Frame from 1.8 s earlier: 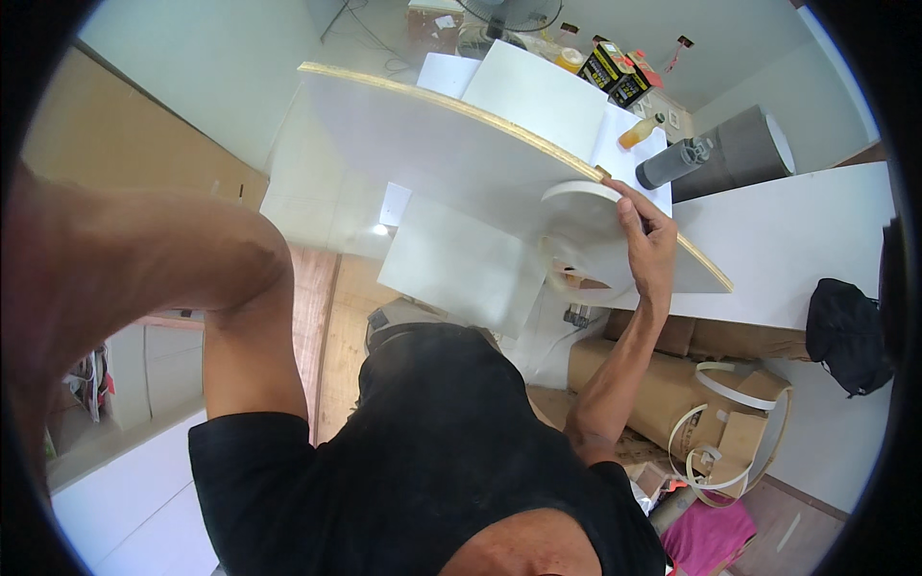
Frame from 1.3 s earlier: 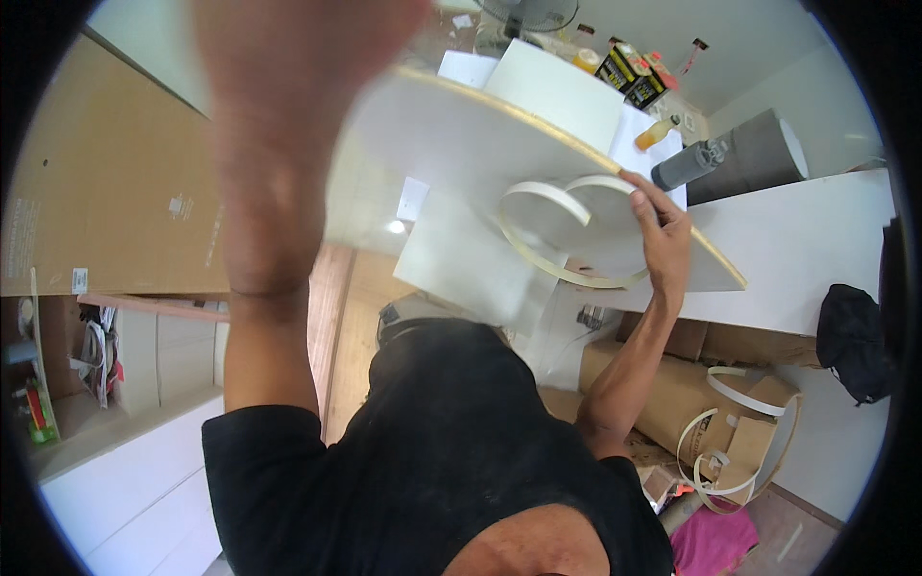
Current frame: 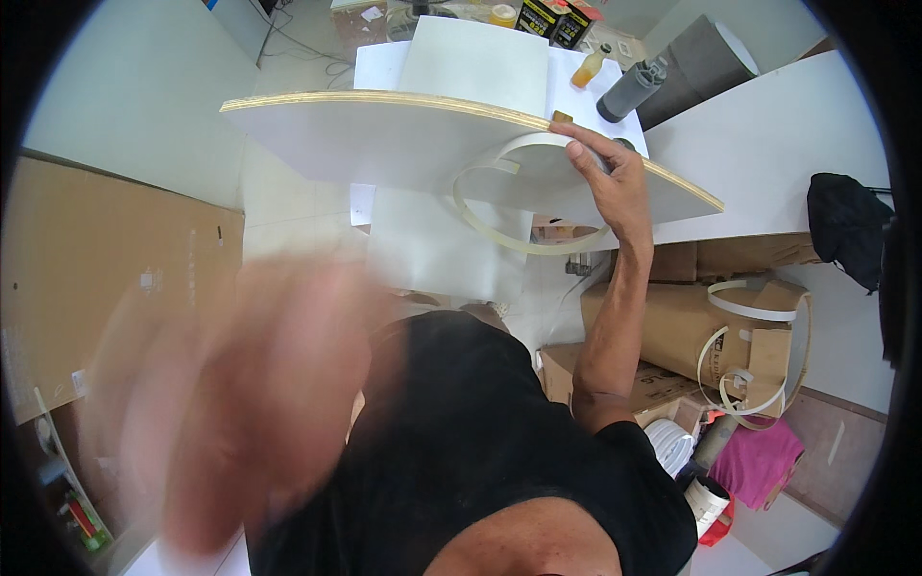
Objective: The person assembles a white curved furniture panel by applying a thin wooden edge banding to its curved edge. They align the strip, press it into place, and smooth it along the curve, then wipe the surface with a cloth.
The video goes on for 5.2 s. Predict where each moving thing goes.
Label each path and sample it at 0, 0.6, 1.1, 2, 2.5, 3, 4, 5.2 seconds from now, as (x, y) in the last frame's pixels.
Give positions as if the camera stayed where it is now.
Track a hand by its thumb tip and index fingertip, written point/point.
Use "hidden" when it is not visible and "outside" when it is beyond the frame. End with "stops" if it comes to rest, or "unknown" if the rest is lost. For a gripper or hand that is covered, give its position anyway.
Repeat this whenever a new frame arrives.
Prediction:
white curved plywood panel: (468, 151) (494, 165) (519, 170) (385, 142) (318, 147) stops
white edge banding strip: (526, 194) (543, 211) (550, 198) (508, 208) (293, 130) (287, 102) stops
left hand: (344, 296)/(302, 226) (510, 132)/(504, 109) (560, 112)/(551, 97) (238, 108)/(249, 90) (248, 109)/(257, 88) (252, 112)/(256, 95) (250, 121)/(249, 101) (256, 117)/(257, 96)
right hand: (566, 145)/(556, 133) (584, 116)/(554, 143) (580, 113)/(551, 141) (557, 107)/(538, 118) (266, 80)/(287, 73) (284, 107)/(307, 93) (293, 109)/(312, 97) (296, 104)/(314, 95)

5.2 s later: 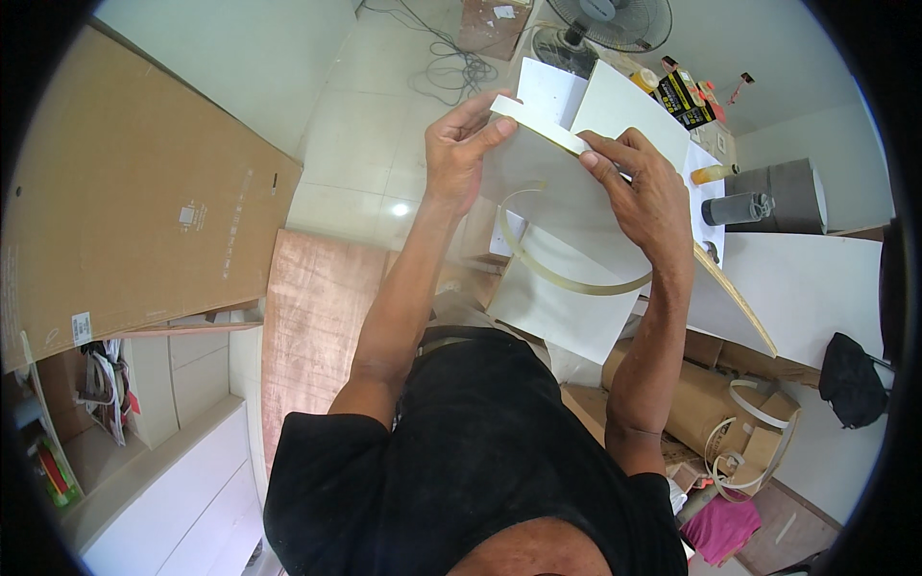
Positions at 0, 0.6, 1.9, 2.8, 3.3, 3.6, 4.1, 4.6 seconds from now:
white curved plywood panel: (579, 216) (576, 217) (576, 208) (581, 210) (583, 200) (585, 196) (595, 199) (629, 213)
white edge banding strip: (565, 140) (562, 142) (561, 134) (568, 133) (570, 128) (570, 126) (599, 138) (652, 168)
left hand: (511, 125)/(504, 92) (508, 127)/(505, 97) (507, 120)/(502, 91) (505, 104)/(508, 89) (517, 93)/(516, 80) (508, 106)/(516, 94) (507, 101)/(517, 97) (574, 141)/(577, 125)
right hand: (585, 154)/(586, 144) (581, 157)/(585, 146) (580, 152)/(586, 145) (588, 153)/(589, 140) (586, 145)/(588, 133) (584, 143)/(589, 130) (606, 155)/(620, 115) (656, 187)/(677, 160)

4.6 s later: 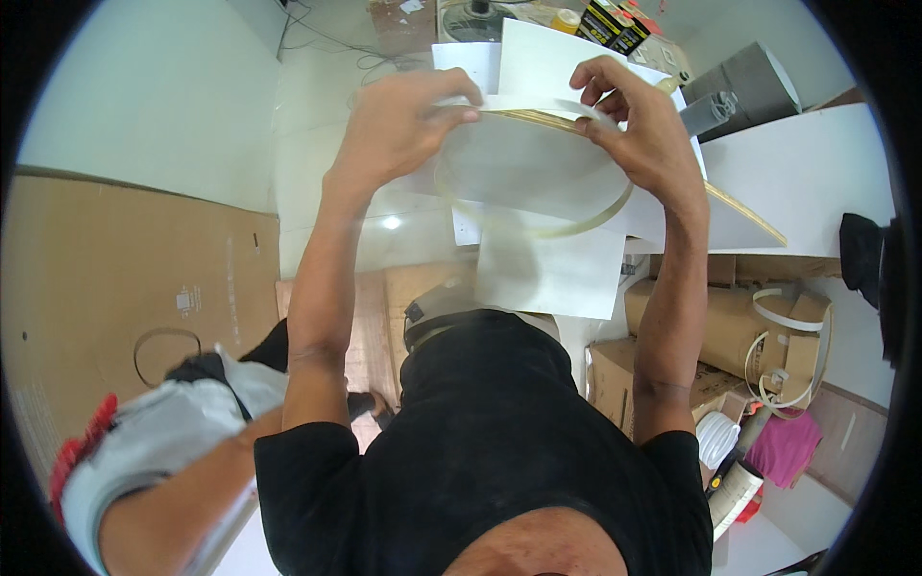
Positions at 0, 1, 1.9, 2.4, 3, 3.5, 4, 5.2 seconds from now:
white curved plywood panel: (555, 166) (573, 175) (589, 178) (594, 179) (607, 184) (615, 184) (634, 191) (663, 201)
white edge banding strip: (562, 109) (605, 121) (603, 149) (606, 143) (621, 150) (629, 149) (644, 157) (676, 171)
left hand: (471, 116)/(468, 98) (468, 112)/(458, 106) (502, 144)/(527, 127) (520, 136)/(535, 121) (579, 151)/(593, 143) (576, 144)/(589, 139) (578, 151)/(586, 135) (645, 173)/(648, 162)
right hand: (574, 128)/(586, 90) (741, 172)/(736, 156) (712, 192)/(709, 176) (713, 193)/(711, 176) (708, 190)/(707, 175) (707, 191)/(704, 172) (699, 191)/(698, 172) (770, 217)/(767, 194)

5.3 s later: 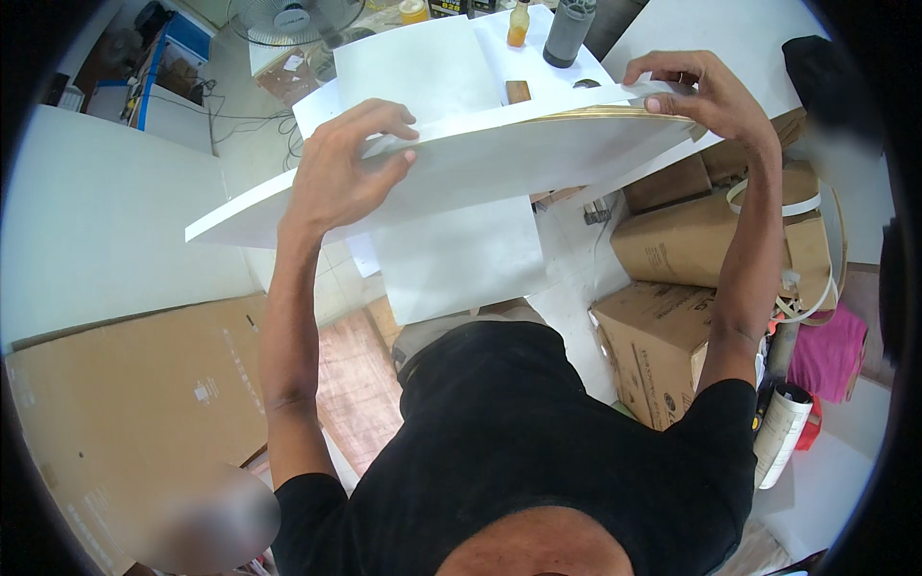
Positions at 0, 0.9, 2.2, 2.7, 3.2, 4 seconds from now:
white curved plywood panel: (454, 166) (500, 150) (546, 153) (551, 155) (566, 157) (549, 143)
white edge banding strip: (454, 124) (514, 100) (530, 109) (535, 110) (549, 105) (556, 99)
left hand: (414, 152)/(410, 134) (505, 114)/(503, 108) (568, 115)/(573, 108) (569, 117)/(572, 113) (586, 121)/(593, 100) (595, 73)/(575, 71)
right hand: (645, 108)/(631, 80) (628, 94)/(611, 81) (654, 99)/(643, 84) (691, 111)/(681, 96) stops

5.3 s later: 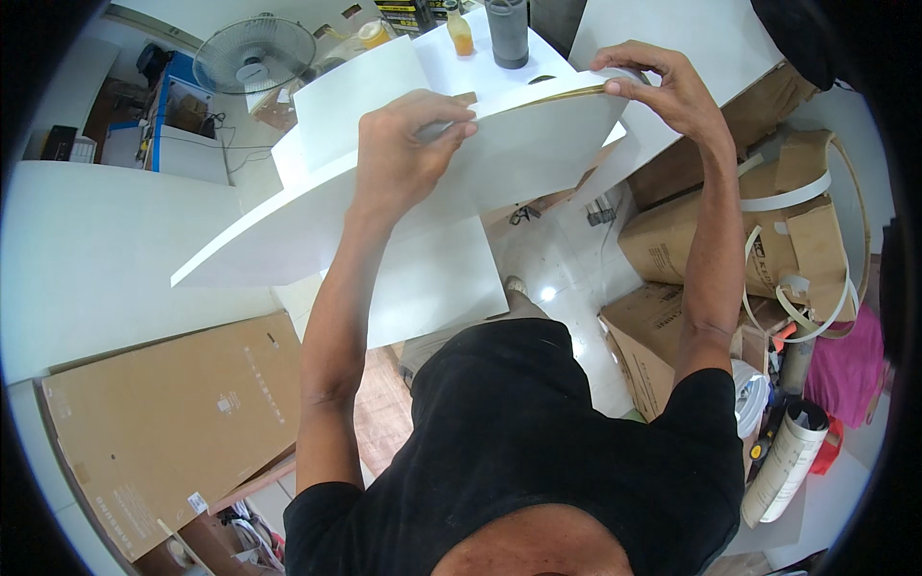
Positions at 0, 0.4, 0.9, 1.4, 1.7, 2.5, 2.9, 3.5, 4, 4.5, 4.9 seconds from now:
white curved plywood panel: (447, 180) (449, 178) (453, 173) (461, 172) (462, 183) (428, 175) (427, 169) (427, 170) (425, 171) (399, 194) (408, 199)
white edge banding strip: (425, 131) (428, 130) (426, 131) (431, 130) (433, 128) (437, 122) (438, 118) (438, 118) (434, 113) (406, 142) (406, 145)
left hand: (471, 128)/(472, 115) (471, 125)/(473, 120) (466, 129)/(474, 116) (465, 134)/(487, 116) (486, 141)/(486, 115) (602, 112)/(607, 89) (602, 99)/(607, 84) (604, 101)/(609, 87) (596, 104)/(615, 90) (568, 131)/(559, 93) (409, 172)/(387, 149)
right hand: (606, 92)/(598, 72) (609, 94)/(598, 74) (610, 99)/(598, 80) (615, 103)/(600, 87) (613, 104)/(598, 87) (607, 112)/(606, 84) (602, 106)/(609, 89) (607, 110)/(622, 96) (601, 105)/(609, 92) (637, 94)/(636, 85) (587, 116)/(596, 87)

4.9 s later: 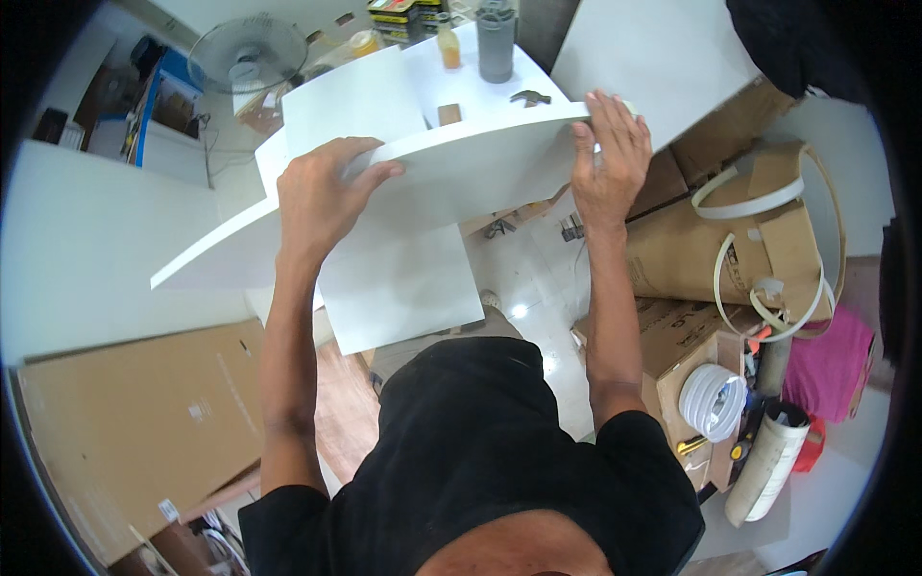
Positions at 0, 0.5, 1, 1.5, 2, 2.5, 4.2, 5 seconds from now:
white curved plywood panel: (396, 194) (444, 191) (401, 189) (373, 218) (366, 222) (285, 244) (221, 287) (287, 239)
white edge banding strip: (392, 148) (399, 130) (351, 191) stops
left hand: (399, 168)/(379, 145) (338, 189)/(332, 149) (189, 284)/(174, 259) (192, 281)/(144, 282) (196, 281)/(174, 268) (195, 269)/(183, 261) (205, 247)/(188, 243) (207, 260)/(191, 256)
right hand: (571, 124)/(581, 97) (381, 216)/(373, 195) (642, 372)/(643, 372) (592, 295)/(591, 308) (537, 262)/(532, 264) (354, 205)/(325, 171) (138, 279)/(141, 254) (235, 177)/(234, 147)

